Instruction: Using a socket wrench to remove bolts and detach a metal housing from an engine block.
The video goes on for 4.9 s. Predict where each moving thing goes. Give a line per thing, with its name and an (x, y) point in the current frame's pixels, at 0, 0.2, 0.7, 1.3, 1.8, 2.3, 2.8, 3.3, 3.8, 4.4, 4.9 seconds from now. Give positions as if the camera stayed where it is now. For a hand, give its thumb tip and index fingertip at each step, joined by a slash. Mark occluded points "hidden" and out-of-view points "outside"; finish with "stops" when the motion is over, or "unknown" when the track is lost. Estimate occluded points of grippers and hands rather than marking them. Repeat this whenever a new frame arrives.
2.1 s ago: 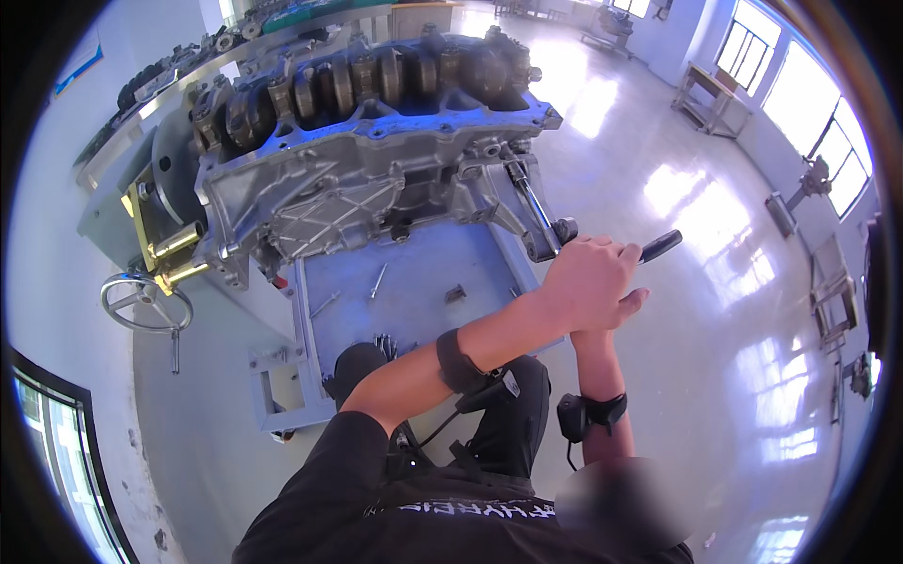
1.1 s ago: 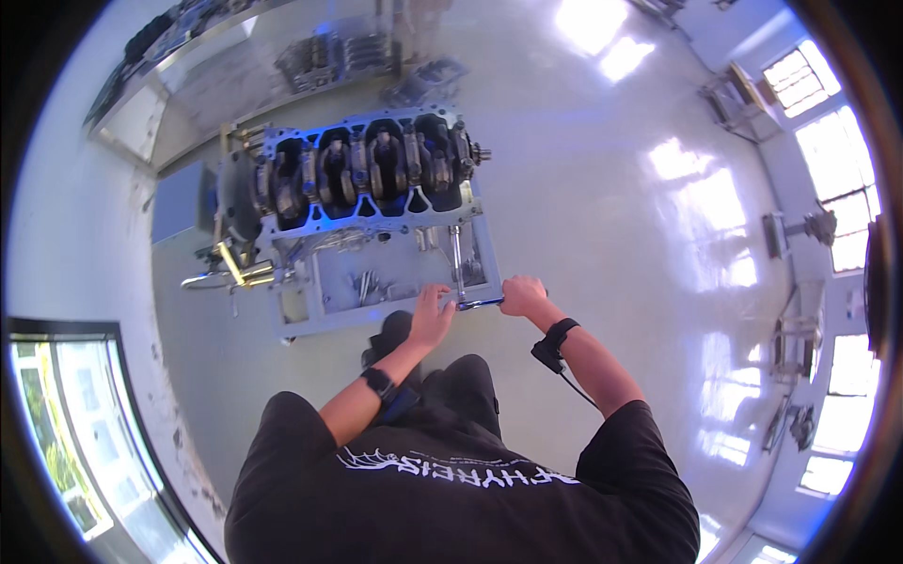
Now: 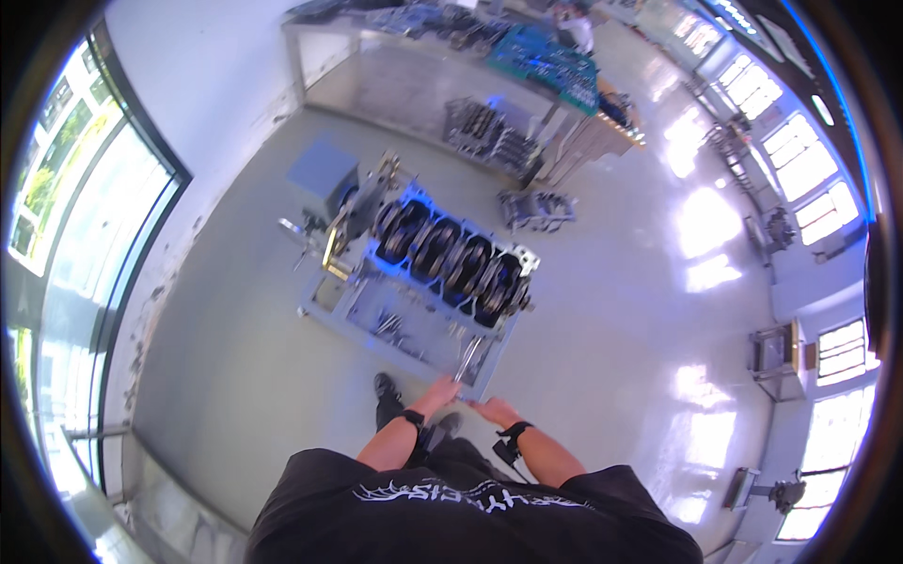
chrome socket wrench with black grip and extension: (463, 398) (460, 398) (469, 404) (477, 412) (485, 414) (476, 406) (466, 410) (462, 406) stops
left hand: (458, 380)/(457, 386) (463, 378)/(457, 386) (471, 375)/(464, 382) (476, 387)/(469, 384) (494, 384)/(492, 380) (469, 381)/(469, 373) (461, 385)/(460, 377) (463, 384)/(460, 390) (457, 380)/(453, 390) (434, 382)/(445, 385) (426, 381)/(432, 382)
right hand: (467, 397)/(488, 408) (465, 401)/(487, 409) (473, 400)/(493, 413) (471, 408)/(498, 421) (469, 403)/(500, 420) (472, 399)/(500, 419) (467, 422)/(491, 430) (476, 414)/(490, 417) (464, 411)/(471, 411) (475, 419)/(482, 422) (463, 411)/(477, 410)

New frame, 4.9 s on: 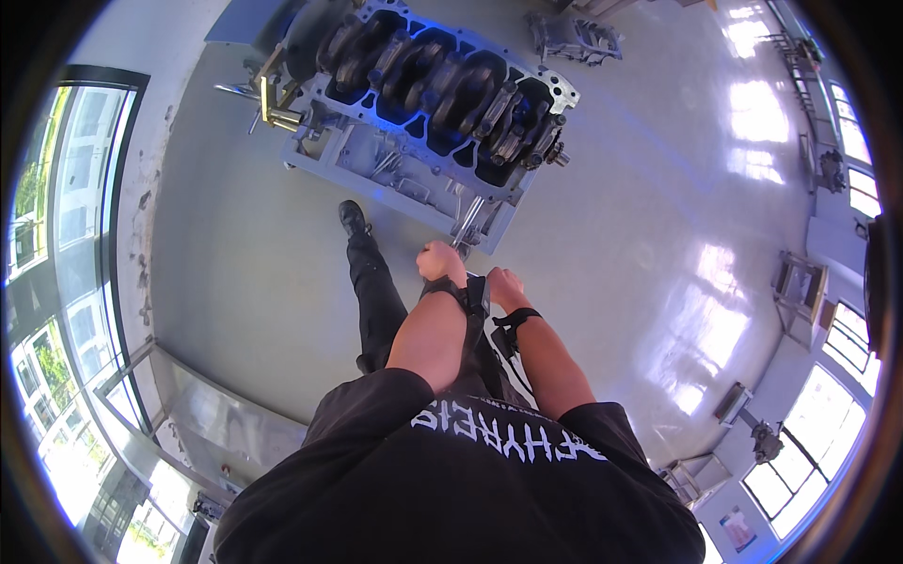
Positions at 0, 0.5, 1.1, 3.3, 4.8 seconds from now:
chrome socket wrench with black grip and extension: (467, 271) (424, 264) (454, 264) (455, 266) (452, 251)
left hand: (429, 241)/(438, 240) (428, 244)/(437, 247) (449, 237)/(450, 244) (464, 223)/(476, 233) (470, 219)/(484, 223)
right hand: (475, 277)/(493, 275) (480, 295)/(491, 294) (478, 298)/(483, 299) (468, 258)/(472, 247) (455, 249)/(461, 250)

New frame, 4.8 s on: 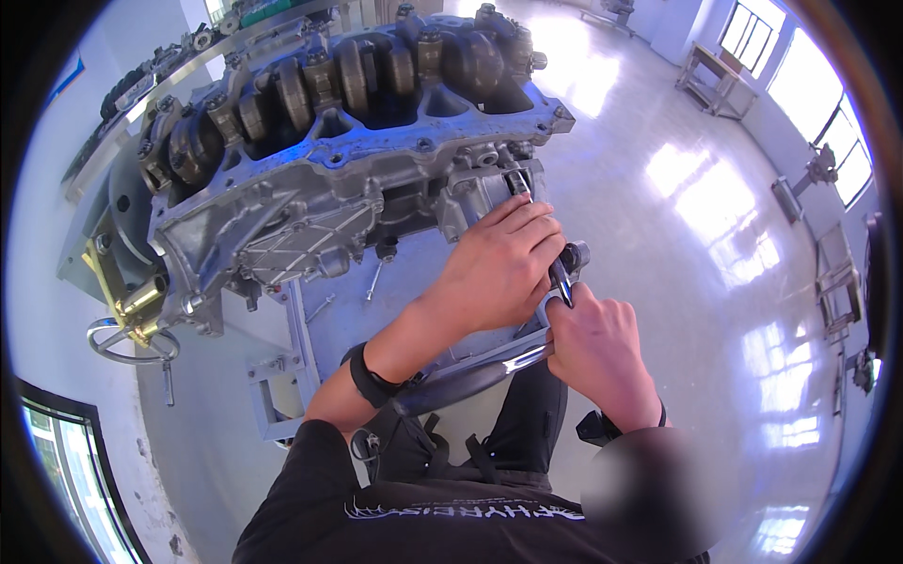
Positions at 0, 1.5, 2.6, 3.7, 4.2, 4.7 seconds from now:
chrome socket wrench with black grip and extension: (562, 331) (558, 339) (560, 340) (581, 330) (558, 338) (565, 335)
left hand: (537, 257)/(559, 237) (538, 266)/(562, 235) (544, 272)/(562, 239) (547, 274)/(563, 238) (550, 281)/(565, 237) (561, 296)/(560, 269)
right hand: (559, 331)/(568, 321) (559, 310)/(565, 296) (563, 315)/(566, 303) (591, 291)/(556, 310) (558, 316)/(573, 317) (562, 315)/(572, 292)

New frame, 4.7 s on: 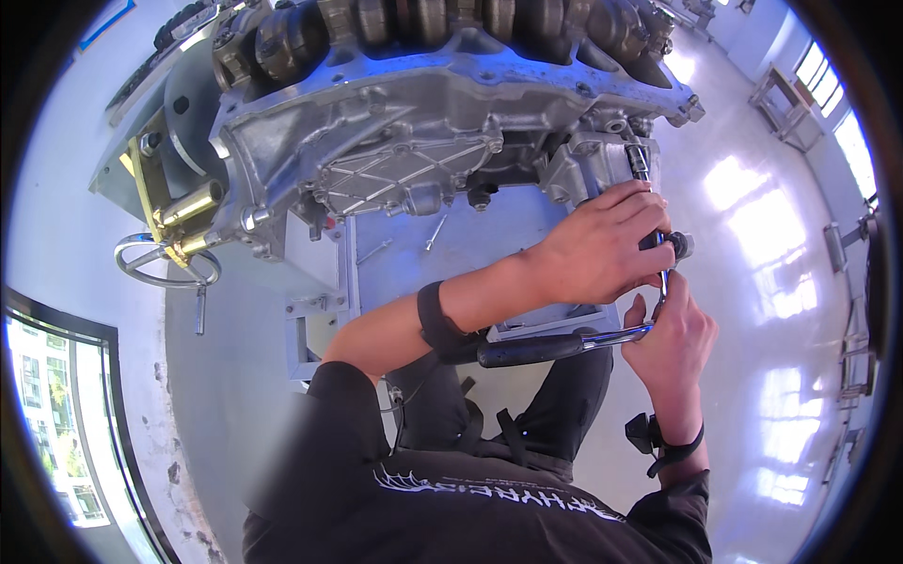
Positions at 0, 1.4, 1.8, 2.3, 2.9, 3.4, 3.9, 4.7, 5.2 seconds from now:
chrome socket wrench with black grip and extension: (649, 321) (664, 321) (661, 320) (679, 315) (670, 316) (652, 324) (675, 311) (663, 320) (675, 316)
left hand: (654, 281)/(661, 252) (646, 264)/(661, 238) (658, 260)/(661, 237) (664, 250)/(664, 233) (658, 253)/(657, 236) (659, 264)/(657, 229) stops
right hand: (646, 301)/(661, 278) (659, 302)/(665, 292) (655, 307)/(670, 273) (656, 292)/(664, 285) (673, 290)/(650, 291) (651, 305)/(664, 292) (674, 278)/(655, 282) (653, 302)/(670, 274) (677, 280)/(650, 288)

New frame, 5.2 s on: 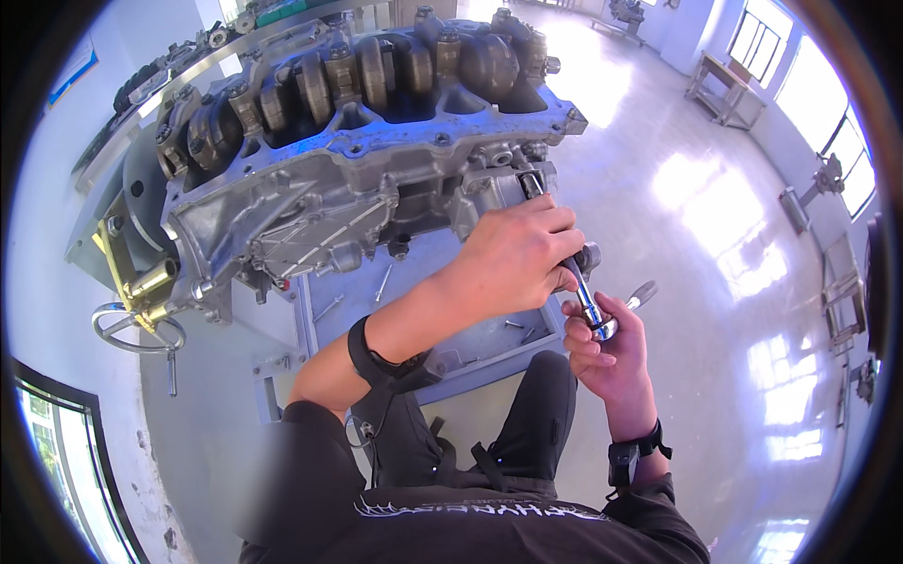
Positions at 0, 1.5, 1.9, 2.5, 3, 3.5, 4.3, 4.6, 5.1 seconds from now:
chrome socket wrench with black grip and extension: (600, 324) (588, 329) (565, 342) (591, 330) (583, 334) (579, 340) (586, 335) (578, 345) (596, 329)
right hand: (601, 289)/(570, 303) (595, 294)/(565, 320) (558, 315)/(579, 318) (629, 275)/(564, 312) (587, 295)/(565, 324) (565, 323)/(586, 321) (585, 306)/(577, 322) (573, 321)/(593, 328) (606, 295)/(576, 318)

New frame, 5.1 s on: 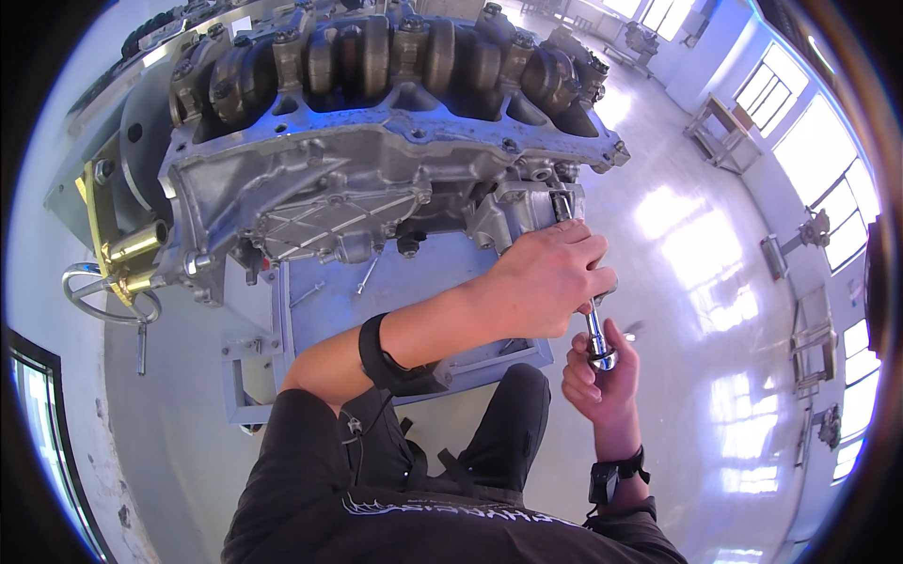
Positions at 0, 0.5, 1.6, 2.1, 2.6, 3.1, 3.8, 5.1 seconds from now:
chrome socket wrench with black grip and extension: (600, 350) (576, 368) (597, 358) (598, 356) (596, 357) (579, 369) (601, 351) (605, 349)
right hand: (609, 318)/(581, 338) (568, 340)/(599, 314) (581, 330)/(585, 337) (579, 334)/(575, 328) (617, 319)/(579, 319) (574, 339)/(600, 332) (616, 314)/(578, 326) (604, 319)/(574, 331)

